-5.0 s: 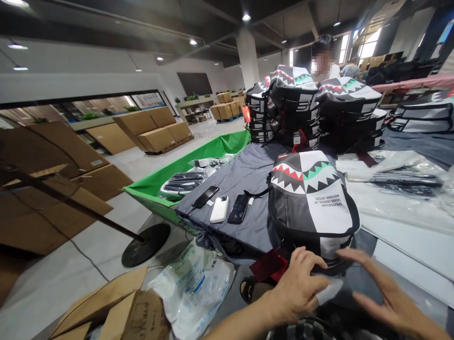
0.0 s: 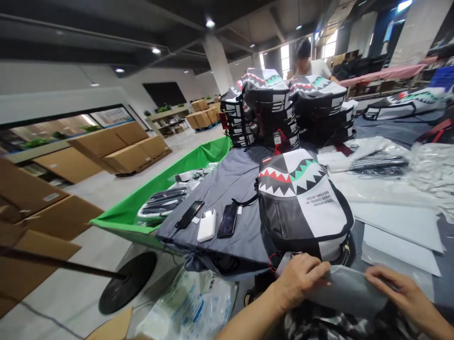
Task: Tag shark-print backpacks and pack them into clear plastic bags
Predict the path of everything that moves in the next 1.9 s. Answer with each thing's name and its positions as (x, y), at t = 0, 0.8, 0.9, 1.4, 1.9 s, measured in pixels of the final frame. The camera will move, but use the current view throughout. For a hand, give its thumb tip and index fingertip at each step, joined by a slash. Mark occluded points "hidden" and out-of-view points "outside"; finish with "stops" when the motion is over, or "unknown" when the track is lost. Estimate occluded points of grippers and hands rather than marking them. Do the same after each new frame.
translucent plastic bag: (344, 288) (335, 269) (337, 271) (328, 272) (325, 257)
black and white shark-print backpack: (302, 203) (302, 203) (302, 203) (302, 203) (304, 192)
left hand: (330, 283)/(328, 264) (330, 279)/(326, 271) (331, 282)/(328, 272) (319, 276)/(313, 273) (305, 266)/(304, 253)
right hand: (366, 275)/(363, 275) (352, 264)/(336, 255) (350, 263)/(337, 262) (345, 262)/(334, 252) (349, 245)/(354, 249)

